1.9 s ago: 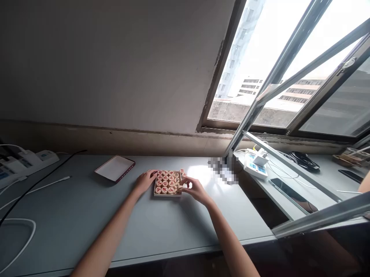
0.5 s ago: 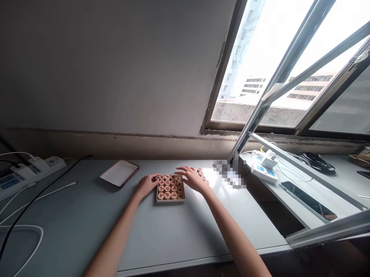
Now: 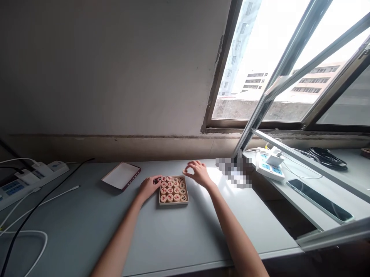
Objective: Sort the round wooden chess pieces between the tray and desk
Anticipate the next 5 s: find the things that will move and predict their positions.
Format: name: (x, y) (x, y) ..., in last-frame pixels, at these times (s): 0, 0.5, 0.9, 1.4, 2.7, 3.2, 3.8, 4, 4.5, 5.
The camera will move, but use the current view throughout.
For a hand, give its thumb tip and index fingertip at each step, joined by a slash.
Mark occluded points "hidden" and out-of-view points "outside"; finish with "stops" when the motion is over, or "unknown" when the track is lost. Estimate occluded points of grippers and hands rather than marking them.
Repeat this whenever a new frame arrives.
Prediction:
round wooden chess piece: (185, 172) (199, 169) (199, 169) (199, 169) (199, 169) hidden hidden hidden hidden hidden
round wooden chess piece: (176, 184) (178, 180) (199, 172) (199, 174) (199, 174) hidden hidden hidden hidden hidden
round wooden chess piece: (177, 198) (177, 198) (177, 198) (177, 198) (184, 189) (200, 178) hidden hidden hidden hidden
round wooden chess piece: (169, 179) (169, 179) (169, 179) (169, 179) (169, 179) (169, 179) (180, 171) (194, 172) hidden hidden
right hand: (184, 171)/(186, 170) (175, 184)/(172, 181) (196, 173)/(193, 169) (178, 189)/(173, 189) (183, 194)/(181, 191) (200, 178)/(199, 177) (179, 173)/(180, 170) (192, 171)/(193, 167) (172, 185)/(172, 181) (186, 180)/(183, 172)

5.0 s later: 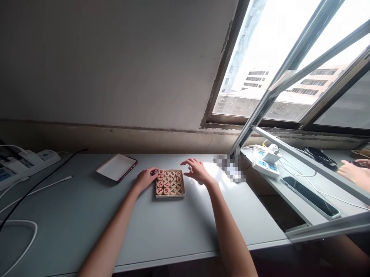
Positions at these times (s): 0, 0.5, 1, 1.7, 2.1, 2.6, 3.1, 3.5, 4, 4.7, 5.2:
round wooden chess piece: (166, 185) (197, 169) (196, 170) hidden hidden hidden hidden hidden hidden hidden hidden
round wooden chess piece: (166, 191) (166, 191) (166, 191) (166, 191) (166, 191) (166, 191) (173, 186) (194, 178) hidden hidden hidden
round wooden chess piece: (160, 184) (160, 184) (160, 184) (160, 184) (179, 179) (196, 172) hidden hidden hidden hidden hidden
round wooden chess piece: (161, 172) (161, 172) (161, 172) (161, 172) (161, 172) (161, 172) (161, 172) (161, 172) (161, 172) (168, 174) hidden
right hand: (184, 174)/(181, 167) (195, 171)/(194, 169) (192, 172)/(192, 171) (173, 185)/(167, 184) (176, 180)/(174, 178) (194, 175)/(193, 172) (168, 191)/(165, 189) (191, 180)/(190, 179) (169, 174)/(164, 168) (166, 178)/(164, 175) (180, 171)/(178, 168)

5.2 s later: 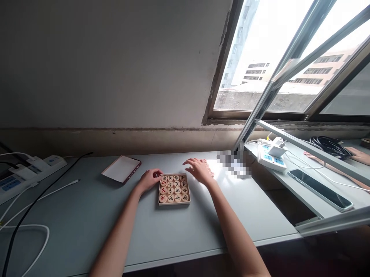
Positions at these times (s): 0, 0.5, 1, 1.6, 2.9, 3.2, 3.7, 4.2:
round wooden chess piece: (164, 183) (169, 179) (192, 168) hidden hidden hidden hidden hidden
round wooden chess piece: (163, 199) (163, 199) (163, 199) (168, 185) (195, 178) (195, 177) (194, 179) (190, 175)
left hand: (162, 176)/(163, 176) (163, 176)/(166, 176) (161, 176)/(163, 176) (161, 176)/(164, 176) (155, 174)/(157, 174) stops
right hand: (184, 170)/(182, 166) (166, 181)/(164, 176) (189, 171)/(186, 166) (165, 190)/(163, 187) (198, 183)/(196, 179) (201, 183)/(197, 178) (198, 181)/(200, 178) (198, 181)/(199, 176)

